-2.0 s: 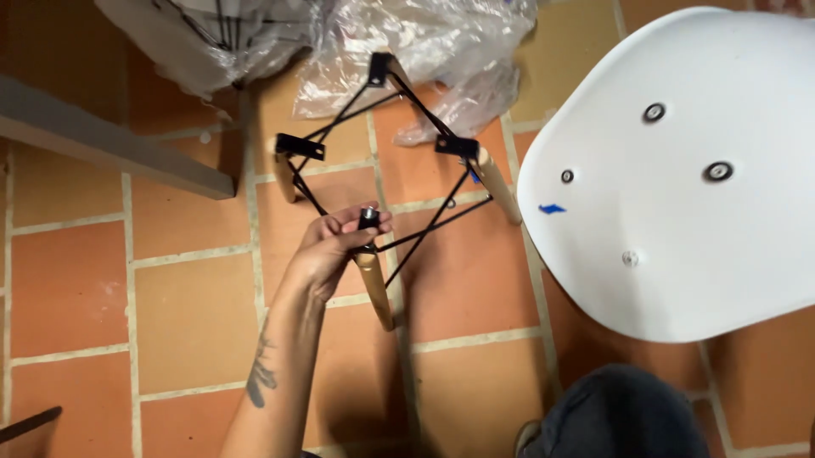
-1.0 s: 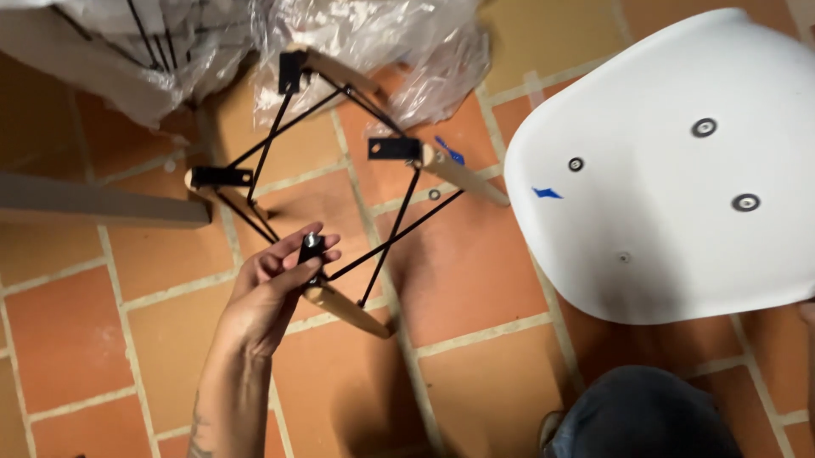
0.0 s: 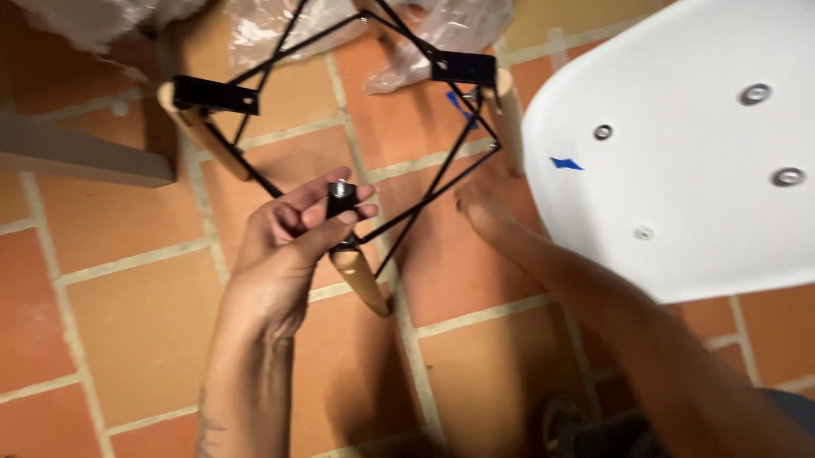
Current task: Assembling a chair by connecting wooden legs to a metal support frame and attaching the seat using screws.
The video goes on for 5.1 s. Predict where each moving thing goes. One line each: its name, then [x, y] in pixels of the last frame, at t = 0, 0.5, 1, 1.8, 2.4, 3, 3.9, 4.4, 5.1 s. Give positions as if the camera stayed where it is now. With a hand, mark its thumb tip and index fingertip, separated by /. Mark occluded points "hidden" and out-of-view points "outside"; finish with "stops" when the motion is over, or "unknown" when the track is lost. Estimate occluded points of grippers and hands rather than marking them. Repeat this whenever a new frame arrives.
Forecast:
chair base with wooden legs and black metal frame: [350, 127] [348, 152] [354, 161] [352, 160] [349, 160] [351, 158] [357, 159] [356, 162] [359, 166]
small black washer: [567, 210] [640, 235] [642, 234] [641, 228] [642, 230] [627, 232] hidden hidden [637, 244]
silver bolt: [341, 188] [347, 191] [346, 190] [345, 191] [346, 191] [345, 185] [354, 187] [353, 190] [360, 194]
left hand: [349, 221]/[349, 176] [356, 221]/[351, 177] [355, 223]/[350, 177] [353, 226]/[348, 180] [354, 224]/[346, 177] [351, 216]/[346, 171] [363, 219]/[358, 177] [361, 219]/[358, 177] [368, 221]/[365, 182]
right hand: [508, 225]/[498, 222] [644, 243]/[634, 228] [640, 241]/[637, 229] [631, 236]/[649, 220] [648, 232]/[652, 222] [630, 230]/[636, 234] [628, 225]/[644, 263] [624, 234]/[643, 262] [635, 238]/[648, 274]

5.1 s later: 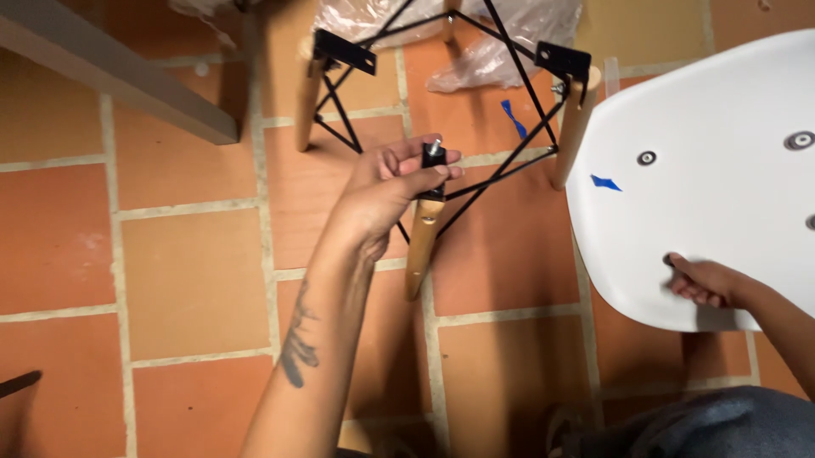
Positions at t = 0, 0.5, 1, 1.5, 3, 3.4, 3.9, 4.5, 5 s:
chair base with wooden legs and black metal frame: [439, 121] [446, 105] [454, 100] stops
left hand: [440, 172]/[438, 139] [435, 164]/[419, 126] [436, 150]/[426, 124] [442, 154]/[446, 147] [428, 157]/[358, 128] [430, 159]/[352, 123] [429, 161]/[351, 122] [435, 154]/[450, 175] [441, 158]/[454, 159]
right hand: [668, 253]/[676, 291] [578, 189]/[556, 187] [458, 190]/[446, 133] [451, 199]/[446, 141] [459, 197]/[450, 145] [468, 178]/[457, 143] [458, 141]/[452, 128] [441, 137]/[455, 129] [436, 142]/[462, 136]

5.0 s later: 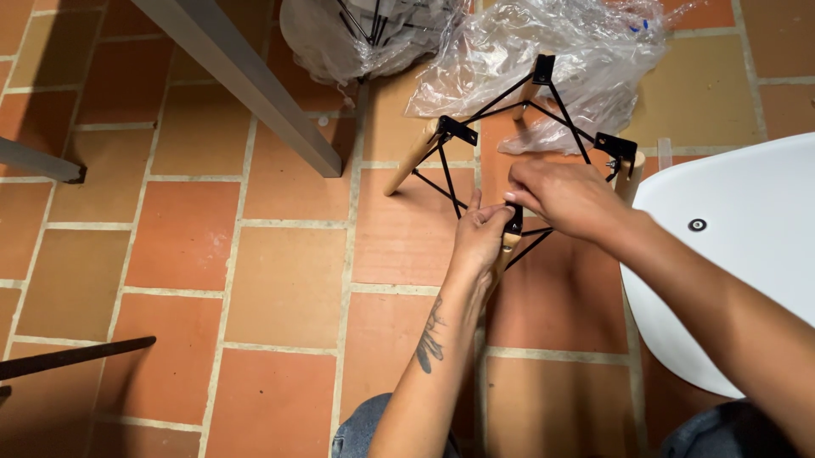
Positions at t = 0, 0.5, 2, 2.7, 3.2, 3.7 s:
chair base with wooden legs and black metal frame: [522, 169] [519, 166] [486, 164] [500, 171] [507, 180] [521, 180]
white plastic chair seat: [741, 254] [741, 254] [741, 254] outside [793, 261] [765, 261]
silver bolt: hidden hidden [486, 200] [492, 197] [504, 204] [518, 213]
left hand: [508, 208]/[518, 210] [506, 207]/[517, 207] [471, 212]/[475, 207] [481, 206]/[484, 201] [494, 221]/[497, 207] [511, 227]/[518, 219]
right hand: [509, 194]/[529, 192] [510, 190]/[528, 195] outside outside unknown

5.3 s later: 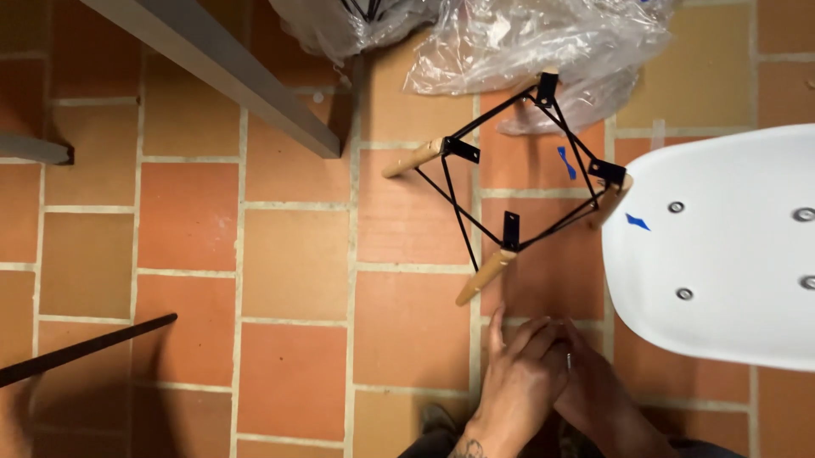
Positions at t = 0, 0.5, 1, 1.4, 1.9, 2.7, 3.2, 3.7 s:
silver bolt: [568, 360] [457, 339] outside hidden hidden hidden hidden hidden
left hand: [564, 372]/[566, 356] outside outside unknown

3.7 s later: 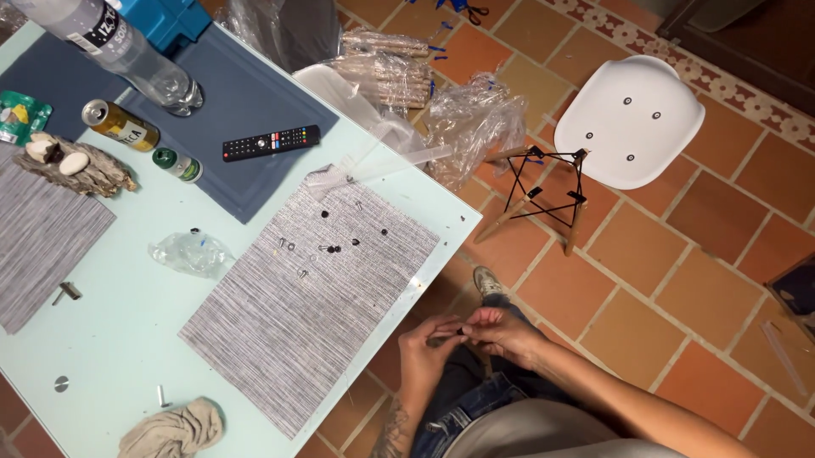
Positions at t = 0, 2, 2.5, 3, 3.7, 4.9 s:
chair base with wooden legs and black metal frame: [541, 191] [557, 173] [643, 200] [634, 214] outside [155, 399]
right hand: [466, 328]/[467, 328] [543, 183]/[544, 178] [729, 205]/[732, 190] [722, 217]/[725, 205] [405, 295]/[417, 296] [258, 296]/[267, 290]

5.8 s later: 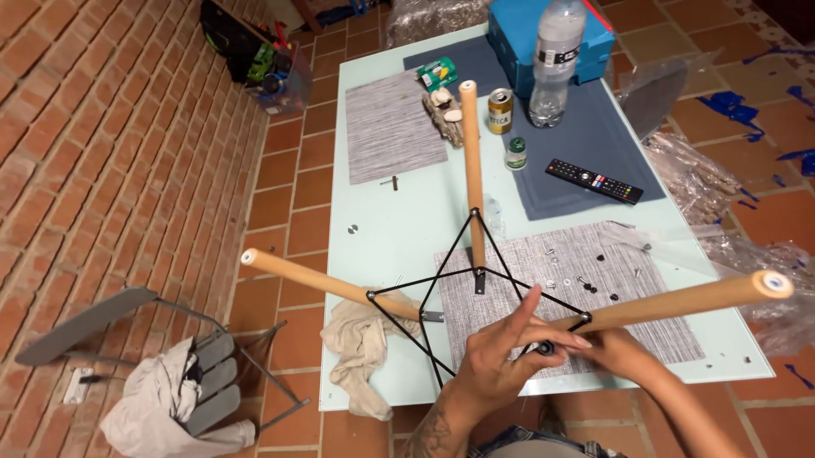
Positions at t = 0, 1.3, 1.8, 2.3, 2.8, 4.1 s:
chair base with wooden legs and black metal frame: [474, 312] hidden [417, 446] [421, 447] outside [465, 373]
small round black cap: [545, 347] [569, 365] outside outside outside hidden
right hand: [575, 351]/[574, 345] [585, 364]/[564, 361] outside outside outside [742, 397]/[736, 384]

